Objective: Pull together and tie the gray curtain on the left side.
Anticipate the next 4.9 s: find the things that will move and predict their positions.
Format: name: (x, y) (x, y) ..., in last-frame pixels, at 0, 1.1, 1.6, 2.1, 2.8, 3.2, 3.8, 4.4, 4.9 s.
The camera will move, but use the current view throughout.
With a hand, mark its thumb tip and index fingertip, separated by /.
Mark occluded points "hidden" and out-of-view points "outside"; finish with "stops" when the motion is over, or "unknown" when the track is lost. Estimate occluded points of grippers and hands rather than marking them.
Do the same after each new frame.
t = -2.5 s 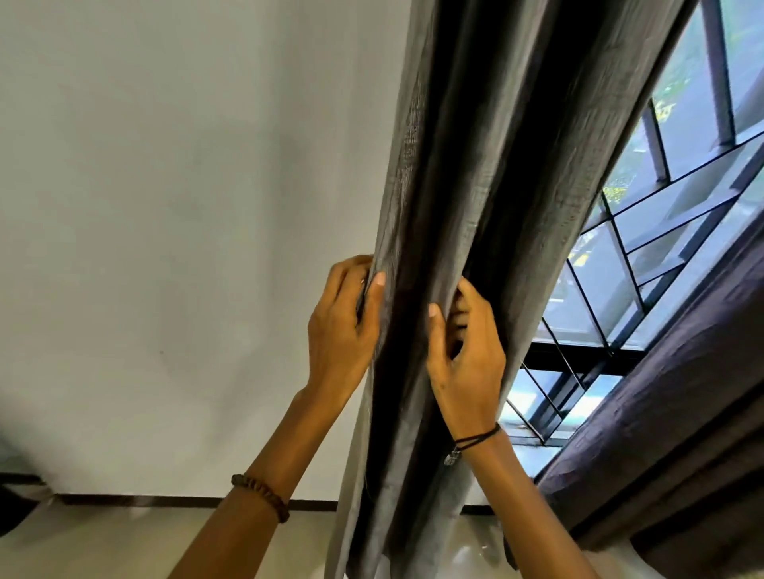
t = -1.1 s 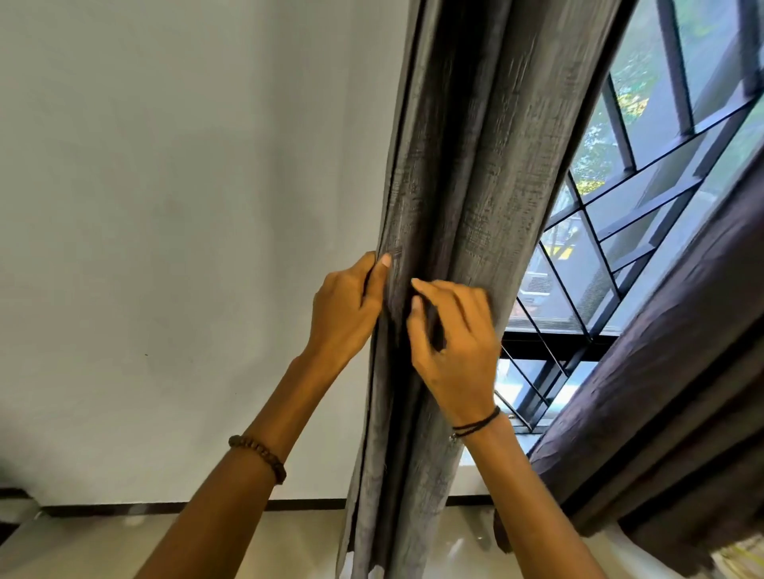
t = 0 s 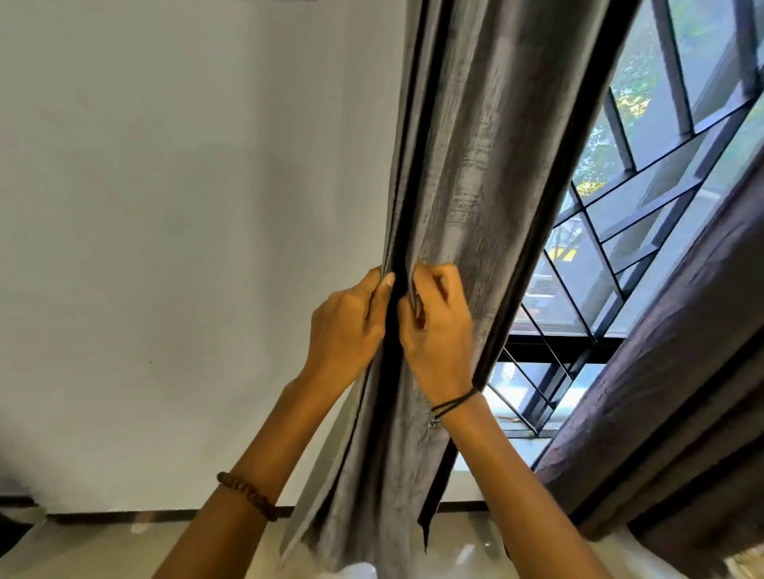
light gray curtain: (448, 263) (456, 257) (431, 239) (438, 234) (483, 252) (485, 256) (452, 253) (440, 251) (451, 245)
gray fabric tieback: hidden hidden hidden hidden (381, 374) (381, 374) (381, 374) (405, 328) (425, 291)
left hand: (386, 277)/(392, 277) (379, 260)/(375, 287) (359, 253)/(355, 279) (362, 252)/(358, 269) (415, 267)/(419, 295) (421, 268)/(416, 299) (393, 259)/(379, 290) (425, 287)/(422, 275) (429, 302)/(426, 271)
right hand: (411, 291)/(412, 266) (498, 271)/(527, 250) (479, 259)/(508, 238) (488, 265)/(507, 245) (419, 300)/(426, 268) (416, 309)/(438, 268) (514, 276)/(518, 262) (432, 295)/(436, 258) (450, 265)/(448, 272)

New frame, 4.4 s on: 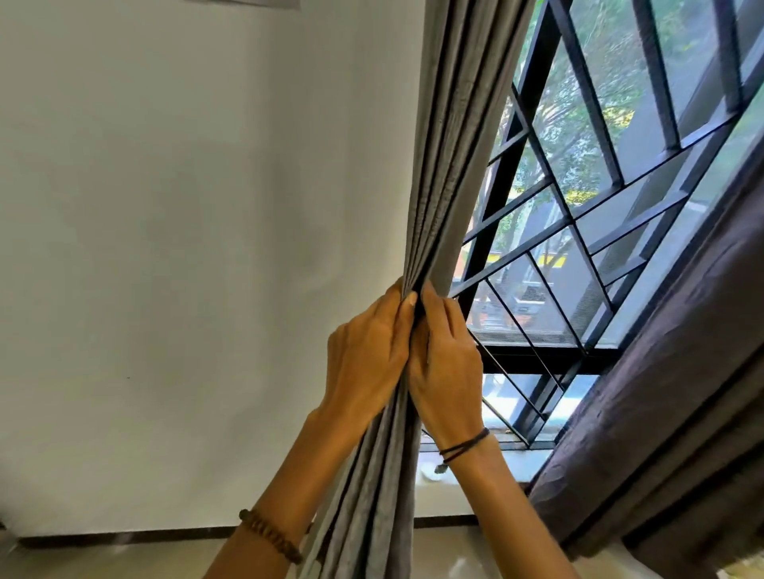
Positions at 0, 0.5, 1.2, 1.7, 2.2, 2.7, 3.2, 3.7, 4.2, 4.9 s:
light gray curtain: (427, 269) (439, 263) (439, 262) (429, 258) (424, 270) (445, 275) (422, 272) (401, 273) (404, 276) (446, 282)
gray fabric tieback: (391, 350) (412, 311) (402, 298) (400, 293) (387, 328) (391, 368) (451, 303) (429, 304) (387, 335) (449, 342)
left hand: (412, 306)/(409, 293) (416, 322)/(413, 290) (437, 295)/(436, 284) (457, 299)/(447, 298) (440, 296)/(459, 297) (455, 317)/(485, 332) (431, 333)/(439, 321) (403, 308)/(385, 276) (376, 301)/(383, 291) (471, 359)/(460, 327)
right hand: (419, 314)/(424, 275) (438, 284)/(436, 289) (435, 288)/(422, 283) (438, 292)/(404, 325) (434, 273)/(410, 275) (432, 299)/(410, 298) (486, 289)/(477, 317) (425, 317)/(430, 330) (411, 307)/(395, 323) (473, 319)/(442, 332)

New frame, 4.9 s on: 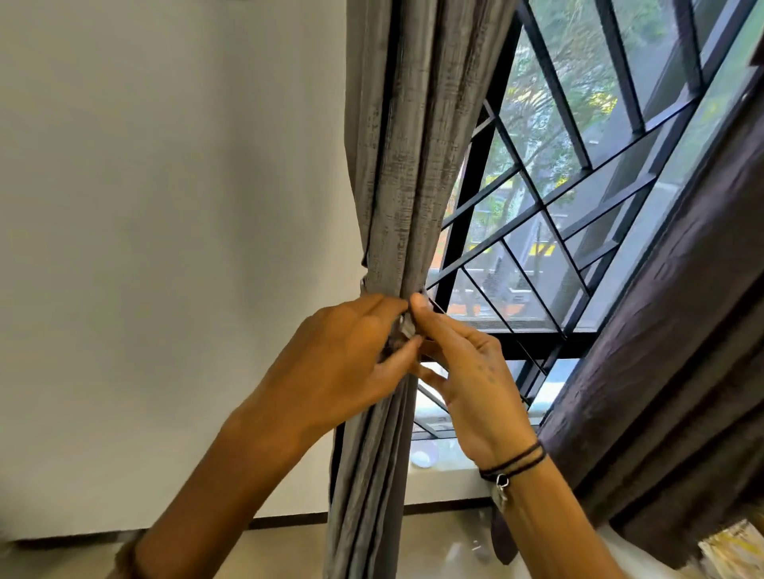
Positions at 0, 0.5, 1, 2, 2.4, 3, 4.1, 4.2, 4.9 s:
light gray curtain: (398, 269) (413, 256) (429, 255) (406, 252) (413, 222) (424, 252) (410, 253) (410, 251) (422, 258)
gray fabric tieback: (403, 327) (403, 296) (422, 309) (404, 309) (406, 320) (408, 305) stops
left hand: (421, 341)/(413, 312) (416, 290)/(418, 279) (455, 317)/(459, 276) (439, 295)/(438, 297) (442, 301)/(435, 317) (417, 314)/(430, 300) (422, 316)/(409, 304) (428, 306)/(415, 292) (390, 287)/(397, 280)
right hand: (423, 303)/(397, 317) (426, 327)/(417, 319) (450, 316)/(455, 308) (417, 322)/(431, 312) (417, 326)/(430, 319) (439, 307)/(435, 294) (415, 359)/(423, 329) (412, 357)/(435, 320) (459, 315)/(467, 321)

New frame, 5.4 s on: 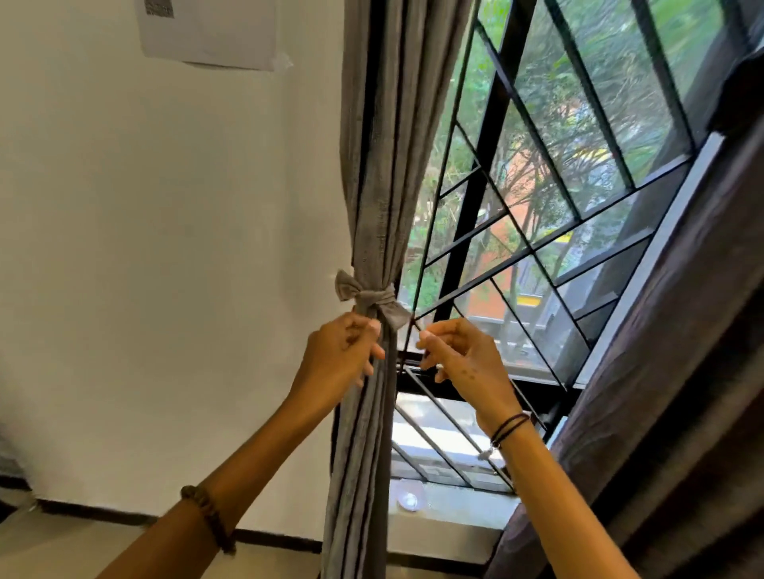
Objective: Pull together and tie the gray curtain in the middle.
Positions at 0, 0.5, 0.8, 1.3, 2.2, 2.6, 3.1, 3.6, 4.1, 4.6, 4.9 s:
dark gray-brown satin curtain: (663, 370) (663, 370) (663, 370) outside outside outside outside outside outside outside outside
left hand: (376, 319)/(377, 326) (553, 258)/(559, 259) (740, 133)/(743, 137) outside outside outside outside outside outside outside outside
right hand: (425, 333)/(429, 337) (572, 260)/(576, 266) outside outside outside outside outside outside outside outside outside

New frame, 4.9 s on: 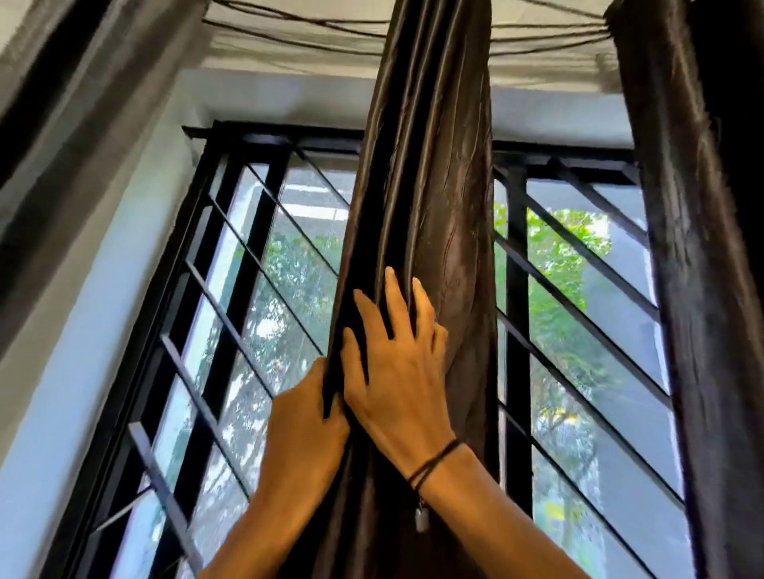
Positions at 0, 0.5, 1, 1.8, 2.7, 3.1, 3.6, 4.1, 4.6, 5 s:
dark gray-brown satin curtain: (418, 293) (404, 459) (388, 475) (387, 414) (390, 346) (379, 340) (387, 342) (406, 378) (405, 372) (403, 361)
left hand: (351, 376)/(359, 376) (318, 555)/(312, 467) (368, 575)/(347, 453) (270, 378)/(267, 316) (351, 428)/(348, 332) (361, 444)/(345, 339) (376, 349)/(370, 384) (369, 364)/(363, 403) (321, 357)/(315, 397) (351, 357)/(363, 382)
right hand: (350, 335)/(359, 292) (355, 508)/(357, 456) (387, 501)/(410, 440) (482, 375)/(497, 352) (345, 391)/(346, 346) (356, 393)/(348, 355) (345, 398)/(347, 405) (415, 386)/(459, 343) (434, 410)/(435, 388) (357, 404)/(364, 355)

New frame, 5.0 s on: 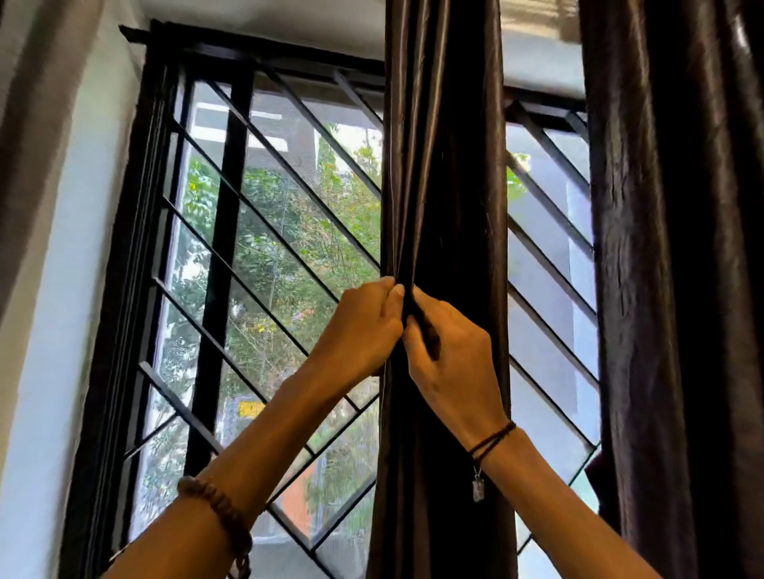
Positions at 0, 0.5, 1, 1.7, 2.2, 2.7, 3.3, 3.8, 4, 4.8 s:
dark gray-brown satin curtain: (444, 281) (451, 282) (449, 306) (418, 296) (419, 291) (412, 274) (429, 283) (444, 272) (440, 272) (417, 283)
left hand: (402, 280)/(406, 300) (425, 267)/(405, 312) (399, 282)/(387, 320) (354, 280)/(364, 308) (360, 276)/(353, 312) (400, 280)/(412, 296) (439, 317)/(443, 302) (461, 281)/(457, 309) (475, 280)/(475, 303) (439, 291)/(460, 295)
right hand: (412, 314)/(412, 278) (397, 330)/(400, 314) (477, 287)/(525, 253) (487, 296)/(493, 307) (470, 291)/(482, 294) (413, 284)/(405, 270) (448, 271)/(443, 289) (459, 272)/(442, 283) (442, 291)/(418, 308) (465, 288)/(458, 310)

